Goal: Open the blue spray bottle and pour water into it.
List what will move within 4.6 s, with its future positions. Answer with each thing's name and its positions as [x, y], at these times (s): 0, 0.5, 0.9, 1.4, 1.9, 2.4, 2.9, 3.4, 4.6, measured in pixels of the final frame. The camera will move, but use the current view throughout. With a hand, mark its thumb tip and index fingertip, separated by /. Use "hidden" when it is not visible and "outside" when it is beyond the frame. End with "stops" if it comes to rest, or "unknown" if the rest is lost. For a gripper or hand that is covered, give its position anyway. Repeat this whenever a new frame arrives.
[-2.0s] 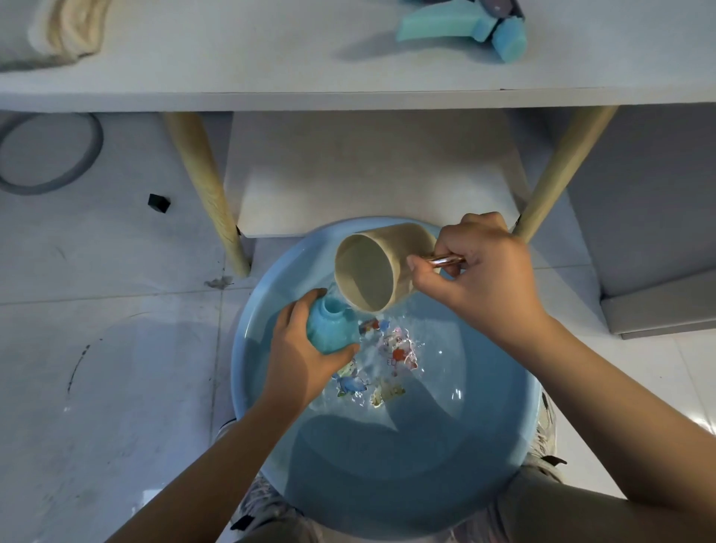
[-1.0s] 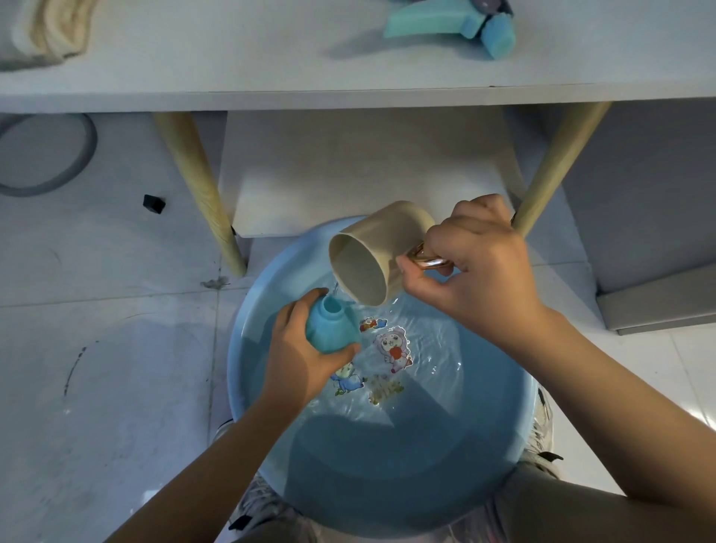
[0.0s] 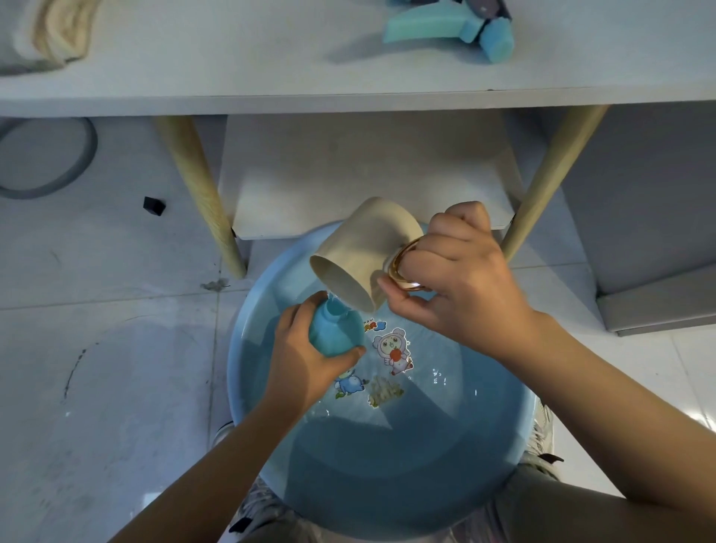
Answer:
blue bottle body: [336, 328] [337, 328] [328, 326] [325, 326] [321, 327] [330, 328] stops
beige mug with ring handle: [365, 253] [361, 252] [392, 257] [400, 319] [380, 299] [377, 274] [369, 267] [372, 259] [359, 255]
left hand: [364, 349]/[328, 293] [367, 347]/[328, 294] [357, 348]/[319, 294] [353, 343]/[317, 296] [351, 343]/[313, 295] [356, 347]/[322, 298] [361, 346]/[326, 298] stops
right hand: [384, 253]/[415, 271] [381, 258]/[413, 275] [416, 245]/[439, 267] [412, 330]/[420, 330] [412, 280]/[428, 302] [412, 258]/[444, 279] [395, 257]/[429, 280] [393, 253]/[427, 274] [377, 264]/[410, 281]

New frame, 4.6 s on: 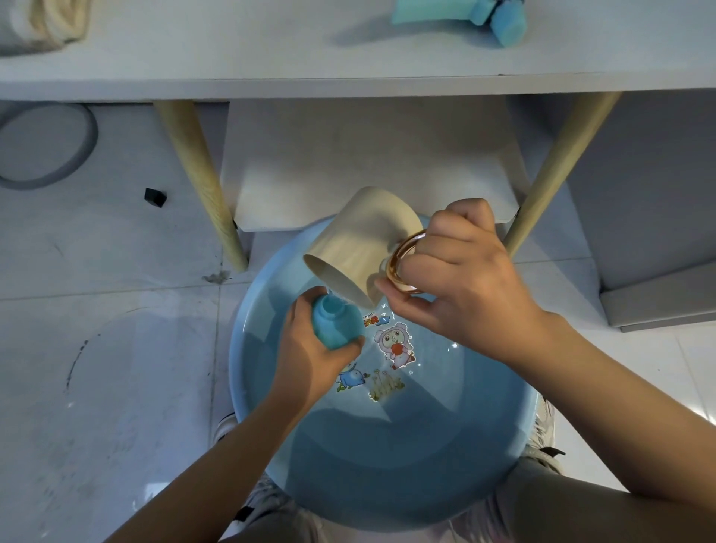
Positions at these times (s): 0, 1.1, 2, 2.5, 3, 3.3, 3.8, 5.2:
blue bottle body: [337, 321] [336, 321] [318, 310] [129, 297] hidden hidden hidden hidden
blue and gray spray head: [472, 11] [472, 11] [472, 11] [472, 11] [472, 11] [472, 11] [472, 11] outside
beige mug with ring handle: [362, 246] [352, 247] [390, 281] hidden hidden hidden hidden hidden
left hand: [364, 338]/[331, 293] [364, 334]/[331, 295] [347, 323]/[315, 261] [210, 373]/[147, 68] unknown
right hand: [381, 255]/[415, 272] [375, 267]/[409, 284] [430, 239]/[441, 263] [552, 100]/[667, 143] unknown

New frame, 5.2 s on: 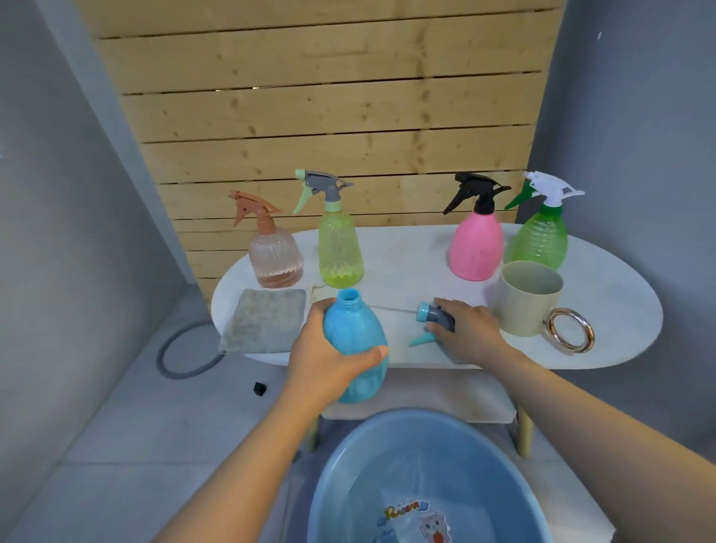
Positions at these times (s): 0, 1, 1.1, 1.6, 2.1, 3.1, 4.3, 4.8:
blue bottle body: [356, 346] [361, 374] [363, 375] [381, 376] [389, 374] [401, 370] [400, 311] [399, 312]
blue and gray spray head: [436, 320] [515, 244] [502, 249] [416, 293] [411, 304] [408, 290] [397, 249] [381, 258]
left hand: [386, 350]/[346, 303] [390, 377]/[354, 327] [394, 377]/[358, 327] [411, 381]/[375, 329] [417, 372]/[380, 326] [430, 370]/[392, 319] [425, 286]/[390, 269] [397, 277]/[389, 276]
right hand: [428, 323]/[436, 301] [513, 238]/[510, 214] [501, 245]/[496, 220] [409, 292]/[395, 268] [408, 268]/[395, 284] [410, 287]/[382, 265] [408, 232]/[385, 234] [384, 246]/[370, 244]

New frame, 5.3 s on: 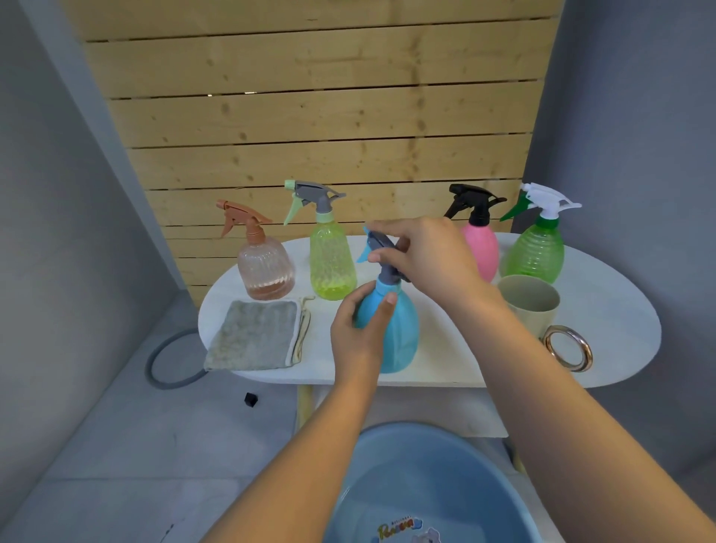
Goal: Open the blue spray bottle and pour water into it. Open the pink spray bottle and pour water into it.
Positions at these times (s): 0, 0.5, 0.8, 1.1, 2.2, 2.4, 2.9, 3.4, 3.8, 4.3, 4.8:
blue bottle body: [390, 329] [390, 330] [392, 330] [391, 330] [396, 331] [397, 330] [406, 311] [401, 262] [408, 256] stops
blue and gray spray head: [384, 253] [384, 260] [392, 274] [388, 272] [385, 255] [384, 253] [396, 206] stops
pink bottle body: [480, 252] [480, 252] [480, 252] [480, 252] [480, 252] [480, 252] [480, 252] [480, 252] [480, 252] [481, 253] [498, 213]
black spray head: [474, 202] [474, 202] [474, 202] [474, 202] [474, 202] [474, 202] [474, 202] [474, 202] [474, 202] [476, 201] [501, 145]
left hand: [390, 291]/[377, 282] [388, 294]/[375, 283] [388, 297]/[377, 285] [388, 303]/[371, 285] [420, 329]/[384, 293] [424, 330]/[386, 294] [422, 327]/[394, 283] [419, 275]/[391, 242] [422, 265]/[392, 245] [486, 242]/[484, 234] [494, 215]/[494, 170]
right hand: [367, 251]/[364, 220] [370, 254]/[378, 237] [394, 251]/[379, 273] [396, 259]/[368, 255] [380, 257]/[399, 265] [379, 256]/[396, 269] [420, 286]/[417, 281] [419, 254]/[420, 246] [459, 247]/[454, 237] [481, 233]/[476, 227] [487, 170]/[497, 170]

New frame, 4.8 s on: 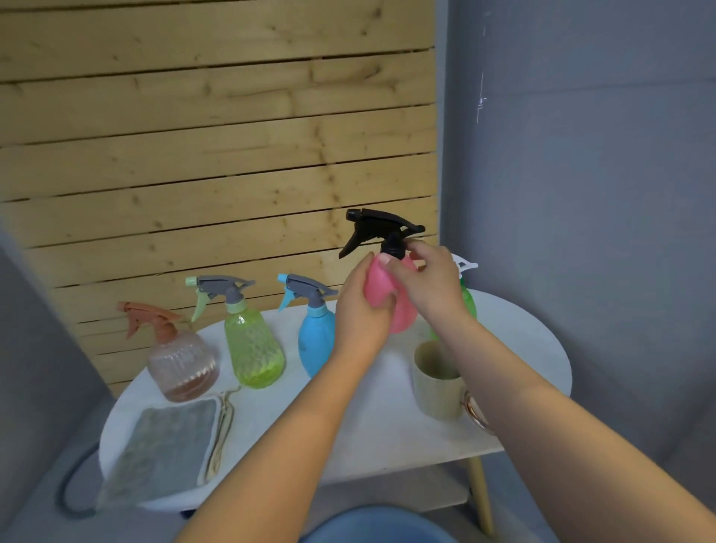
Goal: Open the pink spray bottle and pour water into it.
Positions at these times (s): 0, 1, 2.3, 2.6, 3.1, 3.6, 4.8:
pink bottle body: [390, 292] [371, 371] [333, 495] [339, 485] [322, 485] outside [333, 503]
black spray head: [384, 230] [364, 288] [349, 375] [347, 359] [323, 358] [368, 283] [297, 411]
left hand: [390, 292]/[384, 250] [328, 343]/[295, 327] [364, 510]/[334, 426] [374, 490]/[330, 421] [353, 507]/[320, 417] outside/[299, 473] [361, 528]/[332, 439]
right hand: [375, 253]/[389, 248] [360, 309]/[377, 314] [329, 409]/[330, 420] [320, 398]/[331, 391] [309, 393]/[302, 391] [367, 315]/[372, 310] [450, 400]/[443, 371]

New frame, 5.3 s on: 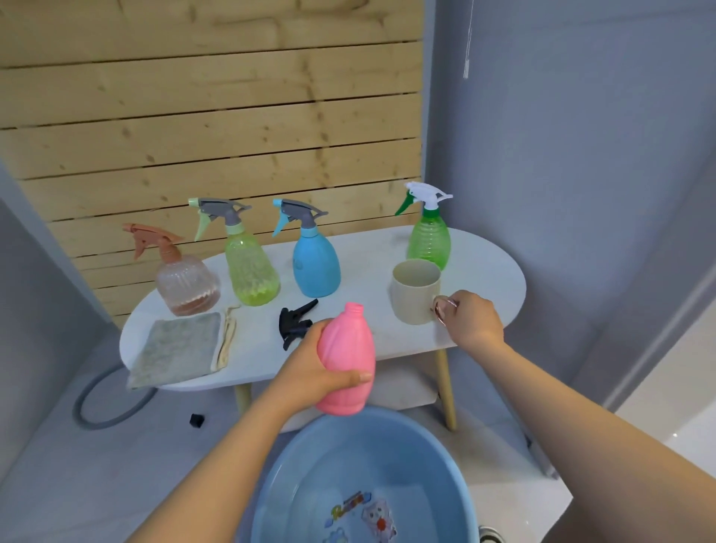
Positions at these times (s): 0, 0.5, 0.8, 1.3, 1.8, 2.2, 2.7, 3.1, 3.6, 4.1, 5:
beige mug with ring handle: [415, 291] [350, 380] [321, 449] [340, 471] [361, 488] [359, 485] [342, 453] [332, 443] [328, 441] [327, 437] [325, 433]
pink bottle body: [346, 360] [276, 395] [264, 456] [293, 486] [312, 496] [310, 492] [312, 502] [322, 501] [324, 497] stops
left hand: [368, 373]/[342, 319] [286, 424]/[286, 349] [265, 491]/[280, 412] [306, 511]/[292, 448] [330, 525]/[302, 468] [331, 518]/[301, 468] [330, 530]/[303, 479] [343, 527]/[313, 473] [345, 524]/[314, 469] stops
right hand: [447, 299]/[450, 314] [407, 324]/[408, 339] [368, 397]/[376, 409] [352, 454]/[370, 459] [374, 490]/[372, 492] [377, 470]/[387, 478] [373, 445]/[389, 455] [366, 432]/[385, 441] [363, 431]/[383, 438] [362, 429]/[381, 435] [358, 424]/[376, 430]

